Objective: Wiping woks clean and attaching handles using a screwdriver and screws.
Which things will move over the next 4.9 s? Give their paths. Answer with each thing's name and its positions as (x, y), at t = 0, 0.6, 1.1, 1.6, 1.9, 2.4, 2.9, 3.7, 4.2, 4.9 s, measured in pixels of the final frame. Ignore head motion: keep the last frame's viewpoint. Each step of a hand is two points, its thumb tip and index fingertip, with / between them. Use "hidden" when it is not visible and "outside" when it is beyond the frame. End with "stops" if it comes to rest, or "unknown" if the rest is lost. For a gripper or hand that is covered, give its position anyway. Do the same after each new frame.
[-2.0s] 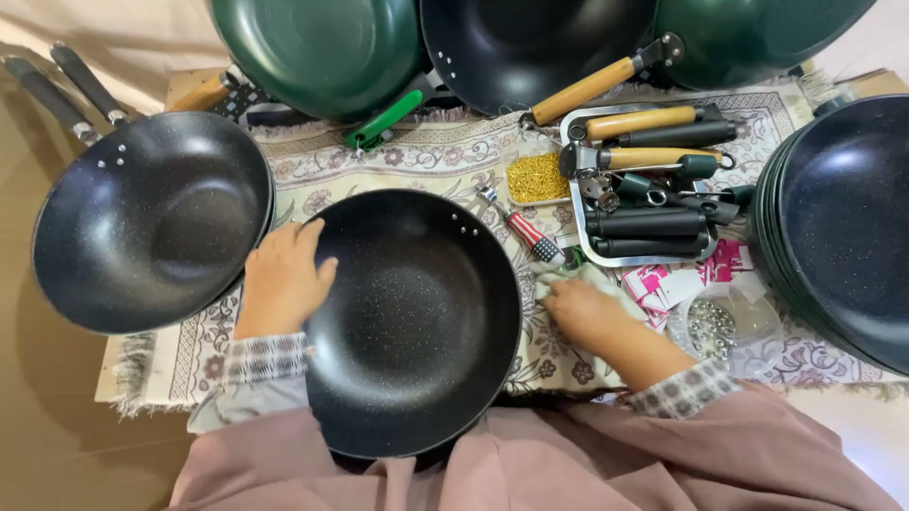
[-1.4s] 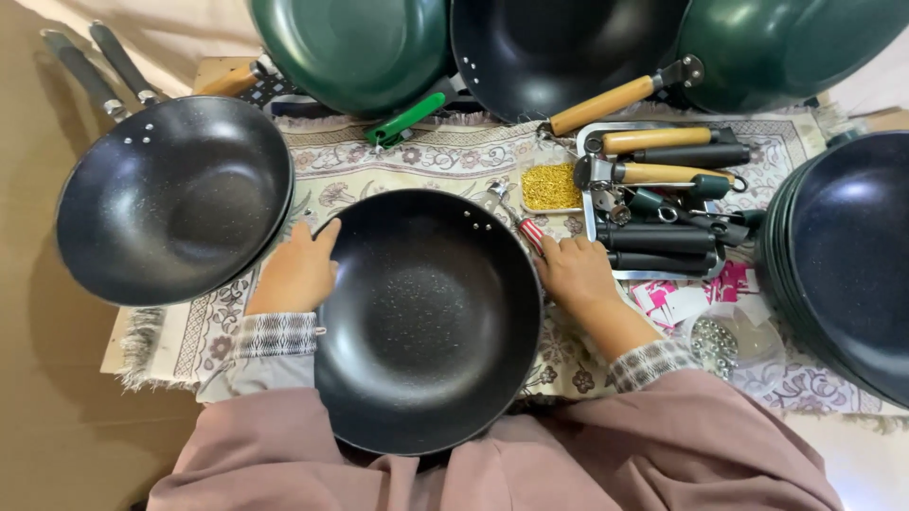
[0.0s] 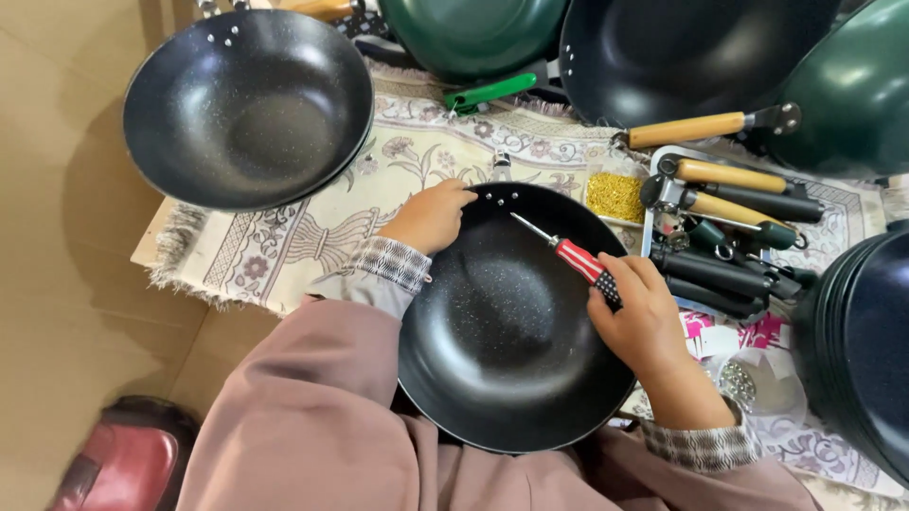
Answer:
black speckled wok without a handle: (514, 317) (540, 337) (549, 337) stops
screwdriver with stars-and-stripes handle: (574, 255) (575, 255) (572, 261) (565, 263) (564, 263) (561, 263) (550, 268) (550, 264) (550, 270) (542, 277)
left hand: (462, 210)/(473, 195) (483, 227)/(487, 206) (489, 198)/(475, 179) (494, 225)/(488, 228) (487, 229)/(487, 228) (487, 230)/(486, 231) (484, 230)/(487, 230) (484, 231)/(487, 227) (484, 230)/(485, 229) (489, 232)/(478, 235)
right hand: (597, 287)/(600, 255) (596, 287)/(601, 252) (590, 292)/(598, 260) (585, 296)/(592, 265) (584, 293)/(591, 263) (581, 295)/(587, 265) (579, 315)/(573, 296) (568, 305)/(579, 279) (561, 303)/(571, 277) (558, 307)/(562, 285)

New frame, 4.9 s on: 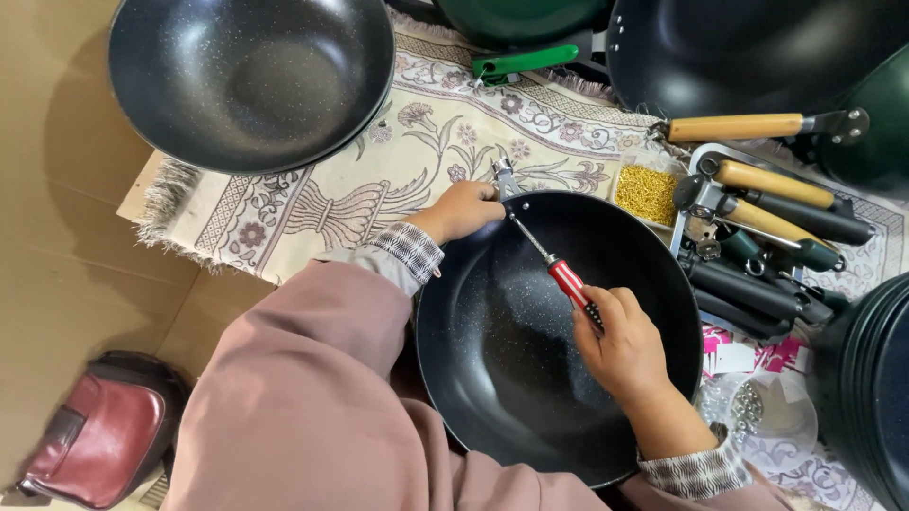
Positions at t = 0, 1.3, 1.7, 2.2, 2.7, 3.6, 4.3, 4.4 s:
right hand: (578, 311)/(585, 287) (563, 336)/(557, 305) (561, 323)/(559, 289) (559, 316)/(571, 285) (577, 316)/(585, 288) (563, 318)/(575, 285) (557, 315)/(561, 285) (555, 314)/(559, 285)

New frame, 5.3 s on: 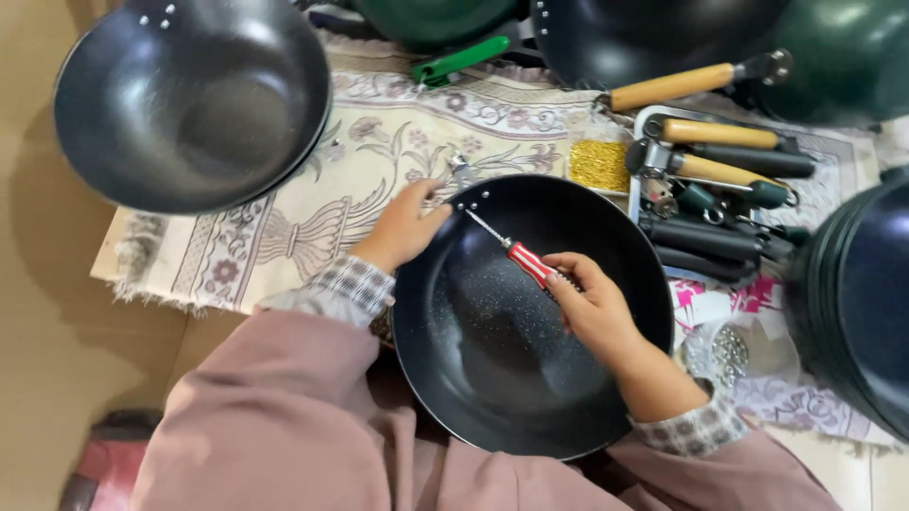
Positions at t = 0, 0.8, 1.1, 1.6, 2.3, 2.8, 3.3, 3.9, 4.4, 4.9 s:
black speckled wok without a handle: (533, 317) (531, 314) (473, 274) (451, 256) (454, 248) (470, 235) (457, 243) (455, 237) (449, 244) (445, 241)
screwdriver with stars-and-stripes handle: (524, 258) (681, 249) (606, 250) (613, 229) (603, 239) (603, 239) (603, 239) hidden hidden hidden
off-white wiping cloth: hidden hidden (684, 328) (684, 328) (646, 310) (622, 299) (608, 293) (685, 291) (474, 224) (390, 196)
left hand: (447, 208)/(442, 183) (491, 470)/(512, 438) (399, 376)/(447, 353) (423, 360)/(438, 304) (493, 385)/(529, 354) (484, 380)/(529, 345) (380, 215)/(381, 166) (334, 229)/(319, 181) (333, 218)/(333, 170) (339, 217)/(339, 174)
right hand: (555, 278)/(549, 264) (698, 285)/(700, 266) (625, 286)/(627, 262) (622, 263)/(620, 246) (592, 277)/(577, 252) (630, 320)/(632, 290) (622, 316)/(609, 289) (722, 306)/(701, 270) (488, 264)/(482, 240) (392, 248)/(384, 204)

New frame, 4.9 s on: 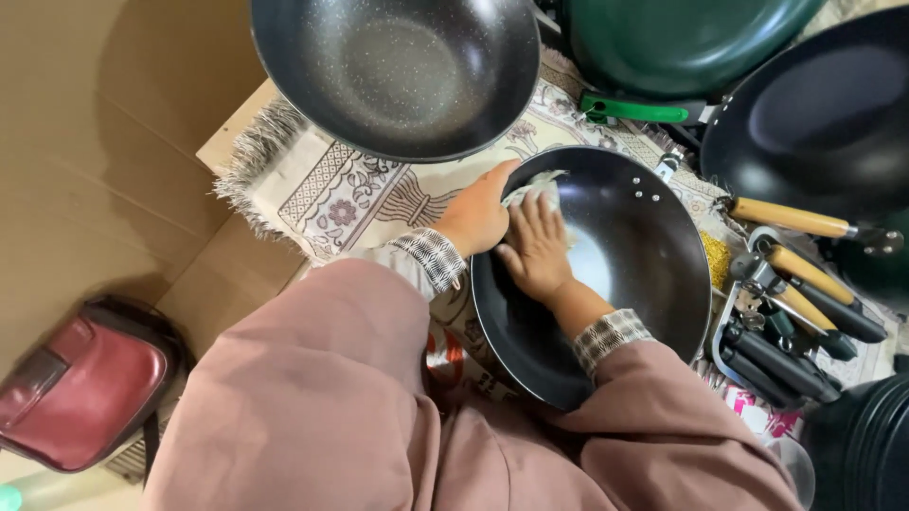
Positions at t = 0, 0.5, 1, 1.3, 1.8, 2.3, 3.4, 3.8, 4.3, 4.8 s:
black speckled wok without a handle: (589, 277) (590, 278) (593, 278) (593, 278) (597, 276) (601, 279) (608, 291) (610, 293) (611, 294) (606, 309)
off-white wiping cloth: (535, 203) (607, 316) (518, 233) (570, 349) (613, 186) (513, 322) (666, 321) (677, 214) (562, 184) (580, 386)
left hand: (498, 201)/(515, 160) (498, 200)/(517, 158) (497, 205)/(515, 162) (495, 211)/(514, 163) (499, 205)/(516, 163) (521, 188)/(521, 160) (524, 198)/(533, 165) (521, 202)/(532, 168) (539, 197)/(536, 173) (533, 201)/(542, 178)
right hand: (499, 248)/(513, 204) (595, 355)/(583, 316) (506, 275)/(498, 235) (582, 384)/(557, 363) (567, 217)/(589, 176) (536, 360)/(505, 329) (654, 353)/(645, 326) (657, 247)/(649, 213) (522, 220)/(543, 173) (591, 422)/(567, 393)

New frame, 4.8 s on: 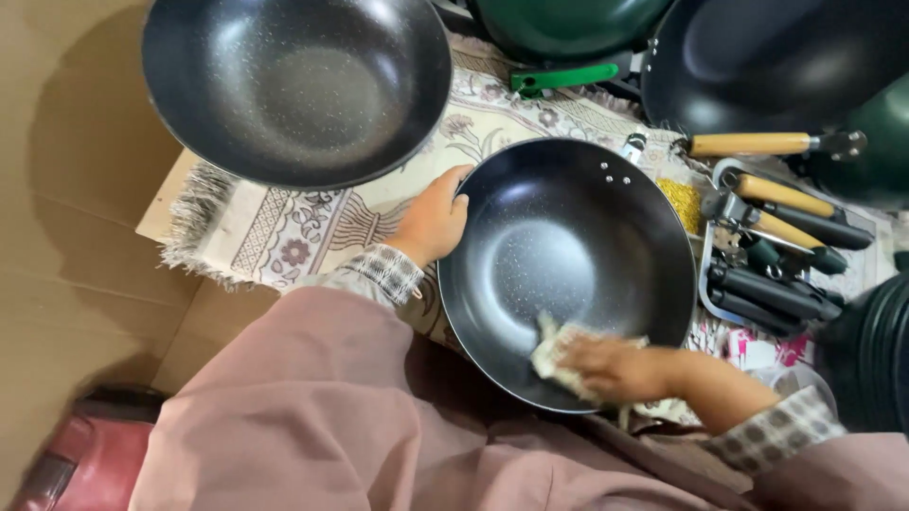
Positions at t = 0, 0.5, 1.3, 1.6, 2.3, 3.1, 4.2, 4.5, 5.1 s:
off-white wiping cloth: (568, 355) (508, 225) (663, 242) (647, 182) (465, 276) (539, 223) (641, 198) (563, 171) (465, 325)
right hand: (588, 387)/(559, 365) (511, 267)/(492, 225) (666, 271)/(646, 241) (635, 217)/(613, 175) (453, 318)/(443, 267) (506, 274)/(511, 221) (636, 229)/(609, 194) (540, 199)/(533, 164) (476, 362)/(449, 319)

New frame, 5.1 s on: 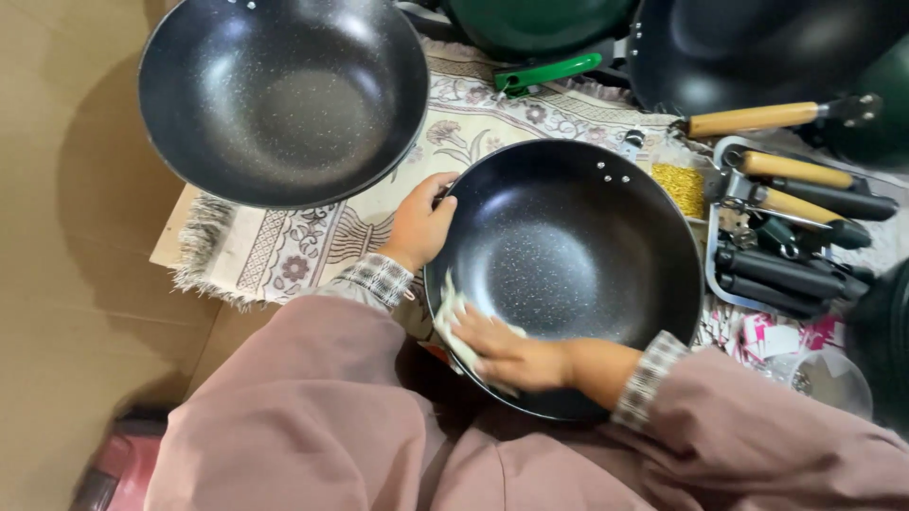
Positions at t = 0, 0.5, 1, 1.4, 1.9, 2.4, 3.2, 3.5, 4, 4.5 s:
black speckled wok without a handle: (564, 280) (561, 281) (567, 281) (561, 281) (556, 277) (564, 283) (563, 278) (557, 276) (542, 274) (584, 295)
off-white wiping cloth: (466, 331) (622, 266) (490, 295) (586, 374) (619, 184) (494, 193) (593, 276) (527, 256) (568, 390) (699, 345)
left hand: (455, 195)/(459, 174) (454, 196)/(460, 177) (460, 194)/(466, 174) (450, 200)/(457, 177) (448, 198)/(455, 178) (450, 188)/(458, 178) (452, 194)/(457, 173) (449, 190)/(454, 167) (447, 182)/(453, 158) (576, 328)/(586, 295)
right hand: (480, 367)/(451, 326) (623, 299)/(601, 273) (501, 338)/(467, 296) (613, 406)/(574, 384) (619, 219)/(592, 181) (469, 234)/(472, 187) (595, 313)/(578, 281) (519, 299)/(506, 259) (601, 426)/(559, 395) (731, 367)/(708, 341)

